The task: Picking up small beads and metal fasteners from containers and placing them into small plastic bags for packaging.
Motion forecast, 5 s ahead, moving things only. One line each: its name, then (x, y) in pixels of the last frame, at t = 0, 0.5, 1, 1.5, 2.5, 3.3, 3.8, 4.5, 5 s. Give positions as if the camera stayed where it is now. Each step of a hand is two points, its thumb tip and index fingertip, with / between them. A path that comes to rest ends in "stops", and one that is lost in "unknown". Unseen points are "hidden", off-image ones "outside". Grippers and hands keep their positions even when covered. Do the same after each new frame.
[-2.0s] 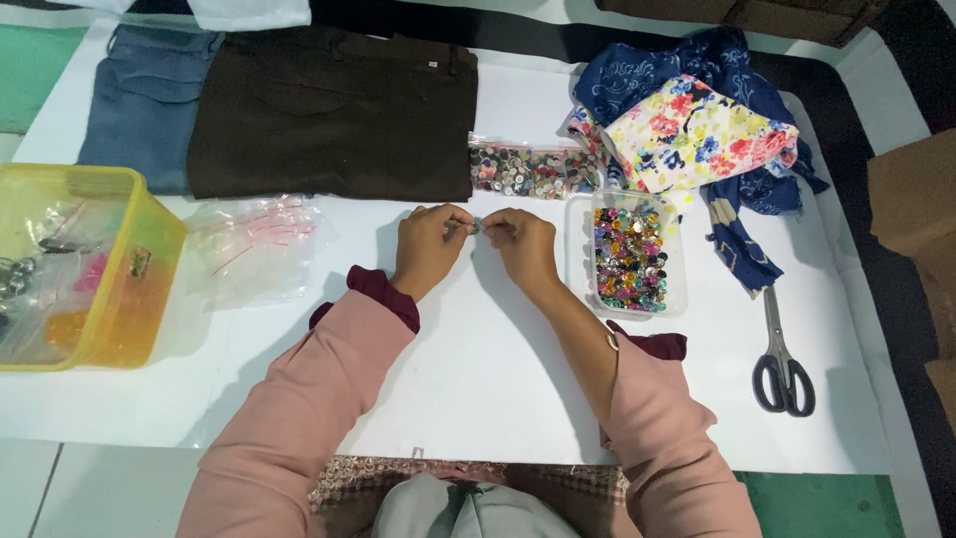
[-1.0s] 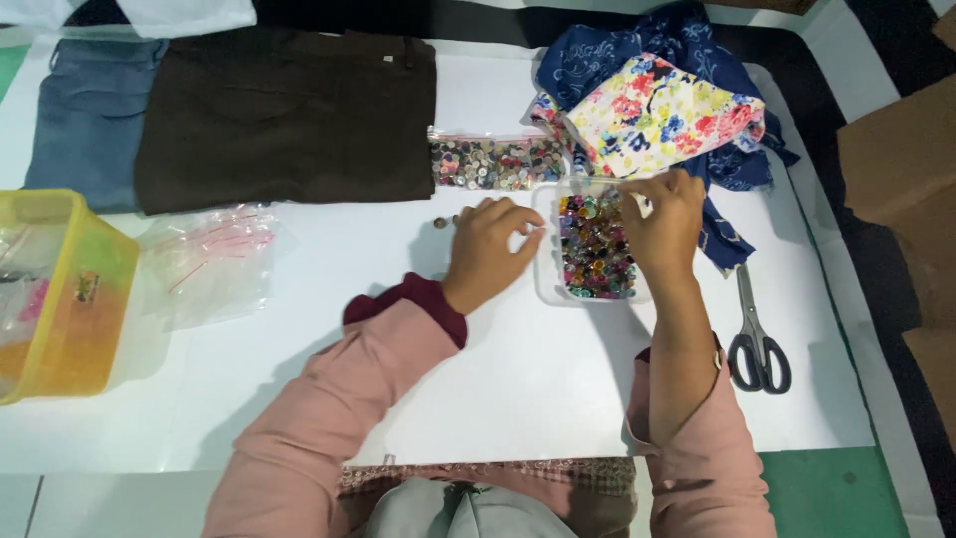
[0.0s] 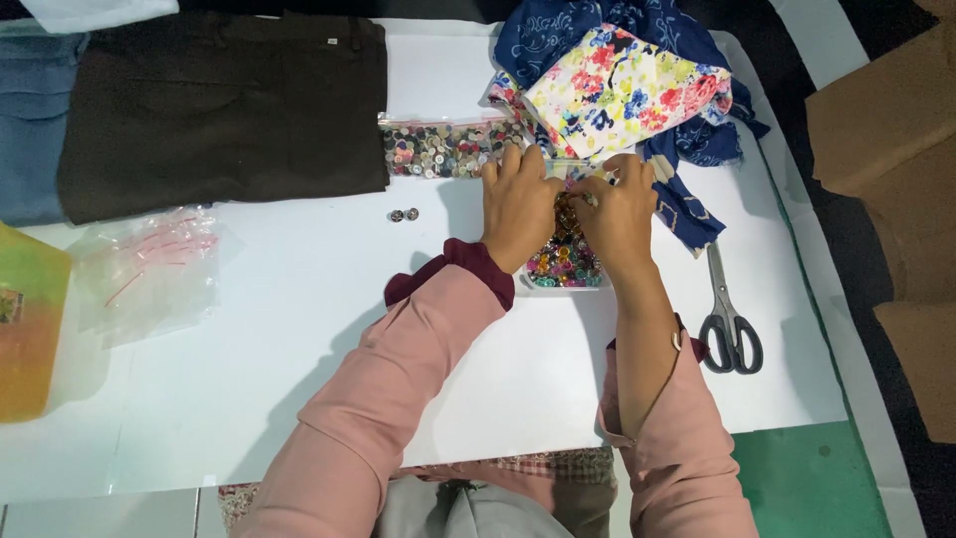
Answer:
gray faceted button: hidden hidden hidden (436, 200) (389, 222) stops
left hand: (555, 189)/(557, 197) (560, 182)/(551, 203) (563, 192)/(558, 194) (431, 208)/(427, 204) (381, 225)/(381, 205) (534, 207)/(531, 214) (537, 201)/(529, 222) stops
right hand: (579, 199)/(580, 196) (580, 200)/(581, 197) (579, 197)/(582, 194) (550, 186)/(540, 192) (423, 232)/(421, 226) (568, 212)/(576, 207) (579, 219)/(573, 210) (582, 192)/(576, 183) (574, 198)/(574, 197)

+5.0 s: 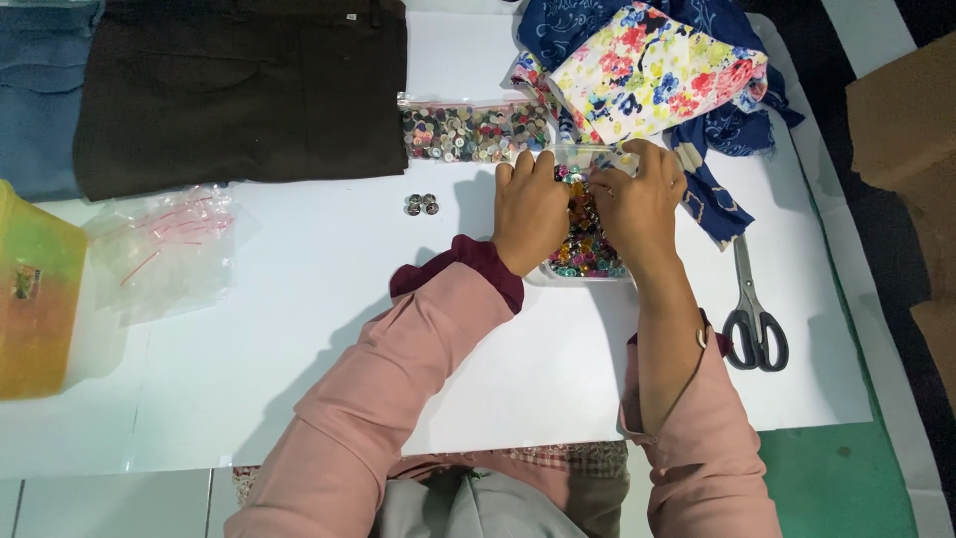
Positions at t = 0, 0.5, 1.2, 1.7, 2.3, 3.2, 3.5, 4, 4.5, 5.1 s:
gray faceted button: hidden hidden hidden (572, 181) (422, 212) (413, 217) stops
gray faceted button: hidden hidden hidden (594, 185) (479, 220) (435, 215) stops
left hand: (562, 194)/(552, 216) (571, 192)/(553, 217) (564, 210)/(566, 218) (570, 192)/(565, 200) (411, 221)/(414, 217) (403, 223)/(393, 216) (401, 217)/(397, 214) (549, 239)/(555, 228) (578, 252)/(578, 237) (577, 222)/(585, 206)
right hand: (599, 187)/(599, 185) (600, 187)/(602, 190) (601, 189)/(603, 187) (604, 183)/(606, 178) (486, 224)/(476, 226) (441, 218)/(435, 192) (489, 200)/(486, 186) (637, 194)/(632, 181) (619, 248)/(625, 233) (595, 232)/(601, 221)

